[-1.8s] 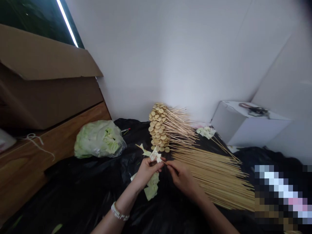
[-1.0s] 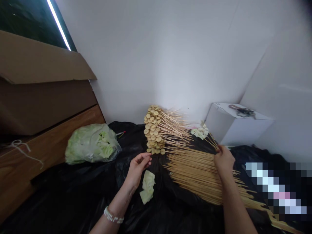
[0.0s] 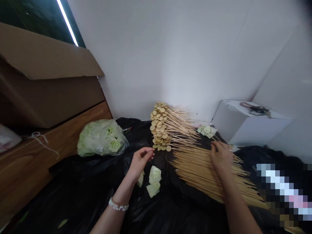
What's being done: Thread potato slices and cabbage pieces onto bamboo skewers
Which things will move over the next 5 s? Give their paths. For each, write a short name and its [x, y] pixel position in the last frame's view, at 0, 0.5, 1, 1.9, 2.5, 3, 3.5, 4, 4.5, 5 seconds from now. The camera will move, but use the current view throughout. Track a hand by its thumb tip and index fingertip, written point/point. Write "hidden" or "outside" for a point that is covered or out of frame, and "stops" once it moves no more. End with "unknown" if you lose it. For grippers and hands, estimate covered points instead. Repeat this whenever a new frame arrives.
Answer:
pale cabbage leaf pieces: [156, 174] [156, 174] [160, 164] [165, 157] [168, 159] [169, 159] [169, 158] [169, 159] [167, 156] [167, 156]
left hand: [155, 151]/[155, 151] [155, 172]/[160, 167] [158, 158]/[156, 159] [166, 161]/[165, 161] [161, 156]/[158, 156] [164, 162]/[165, 158] [164, 159]/[164, 155] [167, 164]/[166, 158] [166, 160]/[164, 156] [167, 161]/[164, 158]
right hand: [213, 145]/[211, 143] [189, 156]/[187, 158] [173, 163]/[172, 164] [172, 164]/[168, 156] [172, 159]/[167, 157] [172, 159]/[168, 158] [172, 159]/[170, 156] [172, 159]/[171, 157] [169, 164]/[171, 159] [170, 162]/[170, 164]

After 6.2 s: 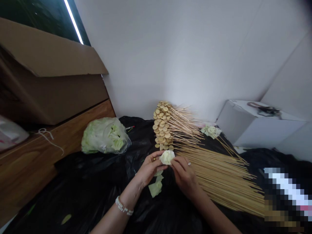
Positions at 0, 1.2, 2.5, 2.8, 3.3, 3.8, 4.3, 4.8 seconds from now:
pale cabbage leaf pieces: [167, 157] [166, 162] [167, 163] [169, 163] [167, 164] [164, 165] [162, 160] [162, 161]
left hand: [167, 161]/[166, 152] [164, 164]/[166, 155] [166, 160]/[167, 152] [170, 166]/[169, 154] [171, 164]/[168, 156] [166, 159]/[164, 159] [166, 157]/[167, 158] [169, 162]/[167, 155]
right hand: [174, 166]/[169, 162] [171, 168]/[167, 166] [176, 166]/[170, 162] [178, 162]/[174, 159] [176, 163]/[172, 163] [179, 156]/[179, 158] [174, 166]/[168, 160] [173, 168]/[167, 159]

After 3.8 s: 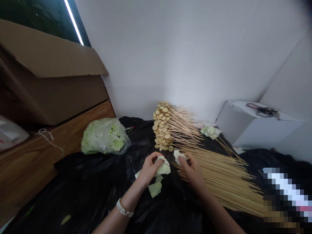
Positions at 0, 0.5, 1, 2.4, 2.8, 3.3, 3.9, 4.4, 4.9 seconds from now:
pale cabbage leaf pieces: [164, 166] [162, 160] [162, 162] [161, 161] [161, 161] [161, 160] [159, 158] [155, 156] [160, 158]
left hand: [166, 159]/[163, 159] [166, 158]/[167, 158] [169, 163]/[166, 156] [164, 158]/[161, 152] [164, 158]/[161, 153] [164, 158]/[161, 152] [162, 156]/[158, 151] [158, 153]/[154, 150] [164, 158]/[159, 152]
right hand: [179, 156]/[178, 159] [174, 166]/[168, 161] [173, 169]/[167, 159] [193, 159]/[191, 163] [191, 160]/[189, 161] [190, 160]/[189, 163] [192, 159]/[189, 159] [177, 160]/[182, 163] [177, 160]/[181, 165]

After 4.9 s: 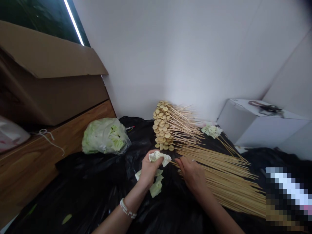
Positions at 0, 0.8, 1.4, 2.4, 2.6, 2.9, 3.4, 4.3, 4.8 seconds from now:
thin bamboo skewer: [182, 167] [182, 168] [178, 166] [177, 167] [177, 167] [177, 166] [173, 163] [176, 163] [176, 162]
left hand: [164, 157]/[159, 152] [168, 163]/[166, 156] [158, 153]/[157, 151] [159, 157]/[158, 153] [161, 159]/[160, 155] [165, 158]/[163, 153] [159, 153]/[157, 151] [163, 156]/[162, 151] [154, 149]/[154, 147]
right hand: [177, 159]/[182, 165] [177, 160]/[181, 166] [175, 163]/[175, 167] [173, 164]/[172, 169] [172, 165]/[172, 170] [172, 164]/[172, 168] [174, 164]/[174, 169] [176, 162]/[174, 165] [176, 163]/[173, 165]

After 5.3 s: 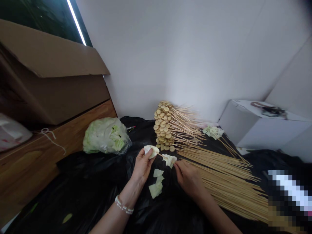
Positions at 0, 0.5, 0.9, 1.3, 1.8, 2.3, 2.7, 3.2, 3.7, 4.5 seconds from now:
left hand: [153, 149]/[151, 148] [156, 151]/[154, 150] [158, 153]/[157, 151] [158, 152]/[156, 152] [161, 155]/[159, 153] [154, 150]/[152, 150] [153, 150]/[147, 150] [156, 151]/[153, 150] [158, 152]/[156, 151] [162, 156]/[158, 153]

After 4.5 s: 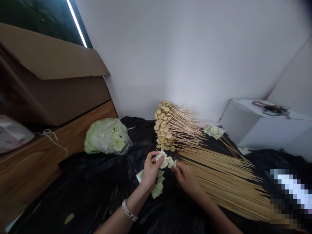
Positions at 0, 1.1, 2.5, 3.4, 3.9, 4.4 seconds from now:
pale cabbage leaf pieces: [165, 161] [163, 151] [216, 130] stops
thin bamboo skewer: [176, 167] [177, 159] [229, 143] stops
left hand: [163, 156]/[158, 153] [167, 158]/[155, 145] [171, 160]/[170, 158] [173, 162]/[172, 161] [173, 163]/[173, 162] [167, 157]/[166, 155]
right hand: [174, 166]/[173, 174] [180, 163]/[174, 162] [206, 146]/[202, 146] [202, 158]/[200, 160] stops

